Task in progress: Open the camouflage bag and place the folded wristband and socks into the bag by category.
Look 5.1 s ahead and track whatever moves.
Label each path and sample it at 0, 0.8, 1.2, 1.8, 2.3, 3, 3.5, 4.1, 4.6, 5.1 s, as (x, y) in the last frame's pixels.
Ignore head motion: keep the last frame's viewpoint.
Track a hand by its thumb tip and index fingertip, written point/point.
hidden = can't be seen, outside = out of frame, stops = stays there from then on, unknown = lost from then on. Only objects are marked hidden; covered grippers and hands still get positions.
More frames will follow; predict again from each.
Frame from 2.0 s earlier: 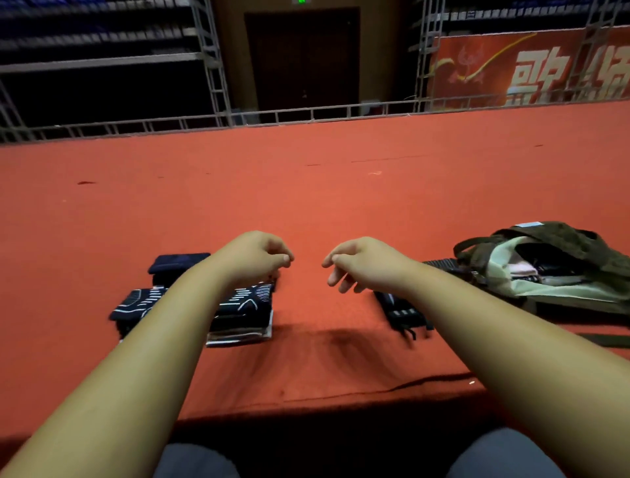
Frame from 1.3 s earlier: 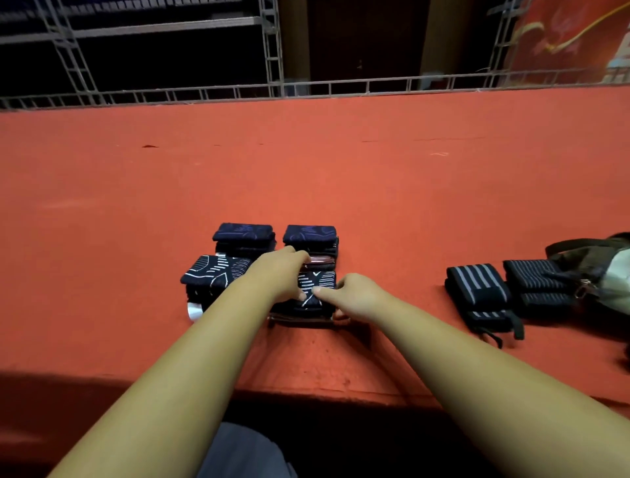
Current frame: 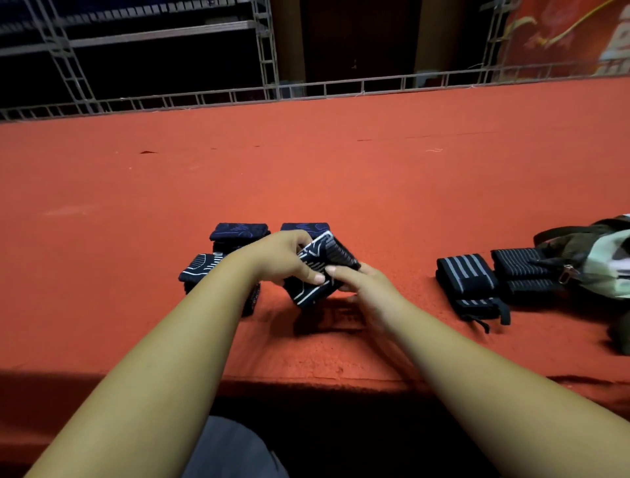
black and white patterned folded stack with pale bottom layer: (321, 267) (436, 216) (470, 224) (460, 224) (515, 233) outside outside outside outside outside
camouflage bag: (593, 262) (593, 262) (593, 262) (593, 262) (593, 262) (593, 262) outside outside outside outside
left hand: (321, 279)/(316, 258) (425, 234)/(415, 231) (463, 211)/(452, 219) (447, 206)/(448, 211) (499, 211)/(495, 217) outside outside outside outside outside
right hand: (325, 270)/(328, 267) (444, 202)/(434, 211) (466, 225)/(465, 211) (456, 244)/(454, 233) (513, 252)/(504, 241) outside outside outside outside outside

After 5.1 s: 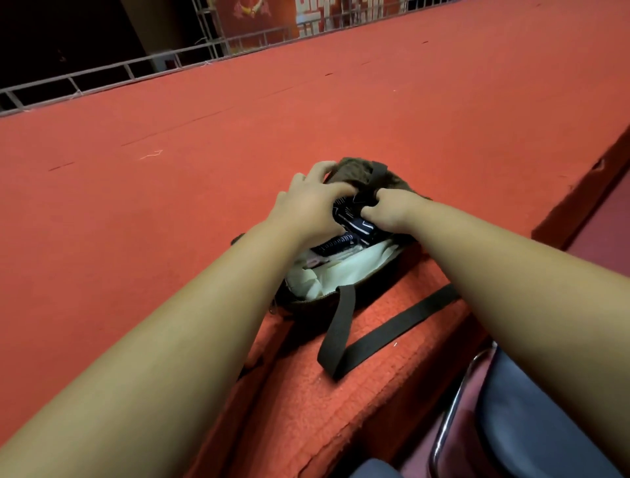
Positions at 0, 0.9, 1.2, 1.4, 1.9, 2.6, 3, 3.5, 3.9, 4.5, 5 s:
black and white patterned folded stack with pale bottom layer: (356, 217) (373, 218) stops
camouflage bag: (340, 241) (360, 242) (360, 237) (357, 231) (366, 235) (361, 237) (336, 272) hidden hidden hidden hidden
left hand: (346, 228)/(357, 193) (382, 234)/(359, 232) (377, 235)/(354, 235) (368, 226)/(350, 228) (397, 227)/(397, 215) (315, 194)/(324, 156) (264, 235)/(275, 216) outside outside unknown
right hand: (362, 210)/(374, 214) (436, 217)/(436, 231) (445, 198)/(430, 189) (436, 159)/(422, 156) (448, 185)/(434, 182) (424, 167)/(441, 200) (367, 191)/(377, 184) (86, 352)/(90, 362) outside unknown

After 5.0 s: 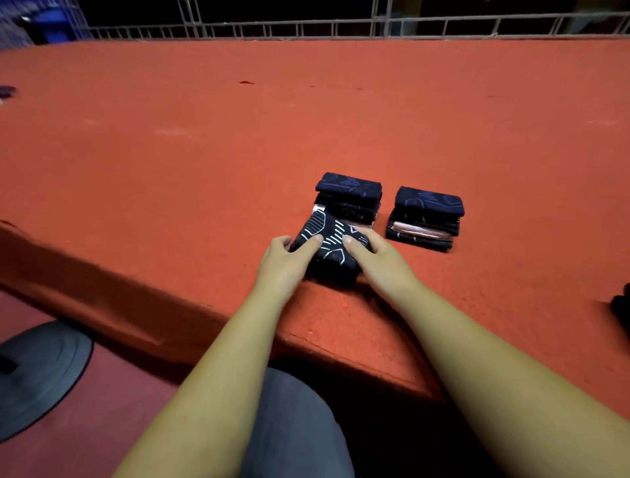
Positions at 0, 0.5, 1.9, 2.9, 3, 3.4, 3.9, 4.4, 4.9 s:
black and white patterned folded stack with white tag: (332, 246) (344, 247) outside outside outside outside outside outside outside
left hand: (320, 235)/(297, 242) (336, 241)/(311, 229) outside outside outside outside outside outside outside
right hand: (346, 239)/(344, 232) (357, 247)/(354, 237) outside outside outside outside outside outside outside

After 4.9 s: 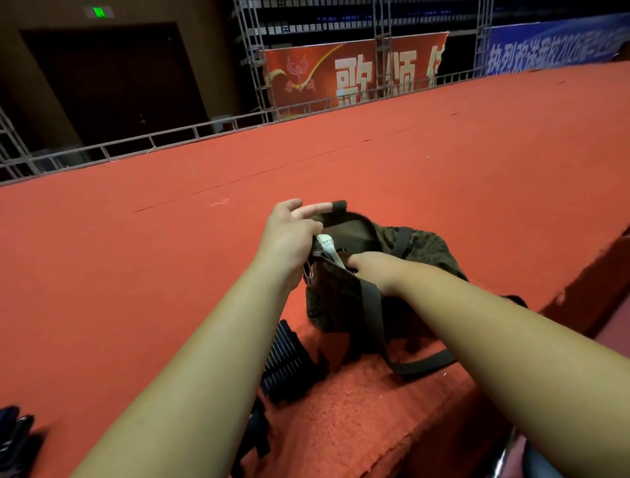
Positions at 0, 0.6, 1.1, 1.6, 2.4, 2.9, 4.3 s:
left hand: (314, 234)/(298, 207) (306, 257)/(312, 233) (300, 255)/(315, 249) (285, 267)/(296, 257) outside outside outside
right hand: (334, 276)/(336, 279) (413, 247)/(399, 223) (439, 242)/(441, 204) (370, 236)/(373, 226) (55, 399)/(57, 404) outside outside

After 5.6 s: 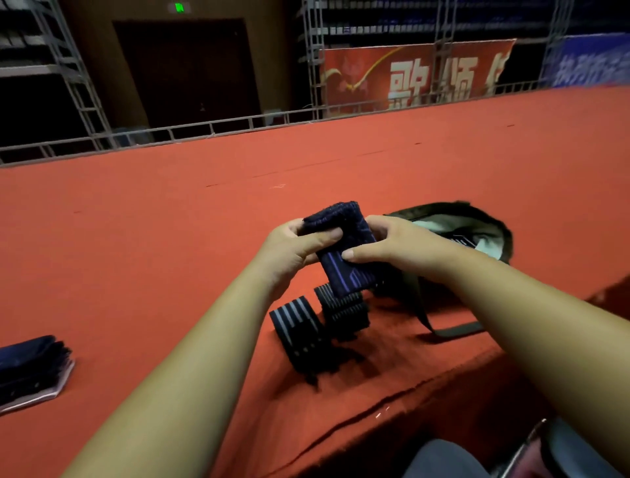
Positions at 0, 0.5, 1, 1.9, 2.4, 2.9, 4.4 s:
navy folded stack with pink middle layer: (344, 247) (471, 202) (449, 225) (426, 233) (435, 231) hidden hidden
camouflage bag: (451, 246) (451, 246) (437, 251) (438, 241) (442, 249) (435, 251) (435, 251)
left hand: (339, 234)/(336, 225) (414, 197)/(413, 202) (413, 232)/(406, 226) (425, 229)/(415, 201) (415, 227)/(412, 201) (357, 228)/(365, 227) outside
right hand: (345, 252)/(345, 238) (472, 209)/(469, 203) (455, 225)/(451, 225) (429, 233)/(442, 245) (443, 231)/(433, 228) (428, 219)/(410, 223) (47, 354)/(43, 359)

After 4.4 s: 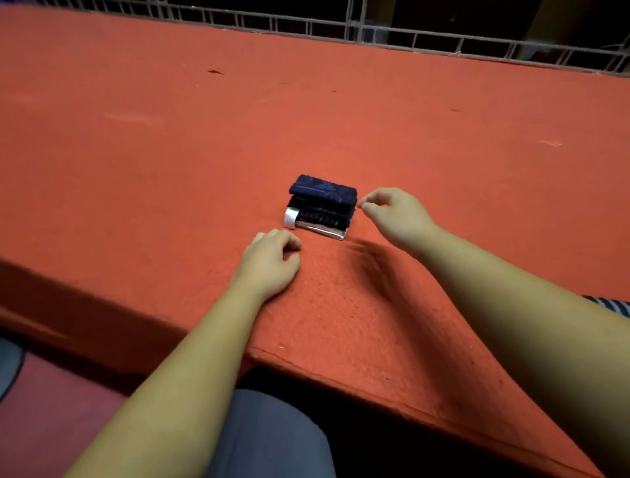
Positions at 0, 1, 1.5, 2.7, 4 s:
navy folded stack with white tag: (322, 205) (309, 212) (356, 218) outside outside
left hand: (294, 259)/(299, 250) (304, 257)/(296, 233) (315, 255)/(304, 249) outside outside
right hand: (368, 208)/(360, 210) (316, 226)/(332, 217) (356, 225)/(364, 227) outside outside

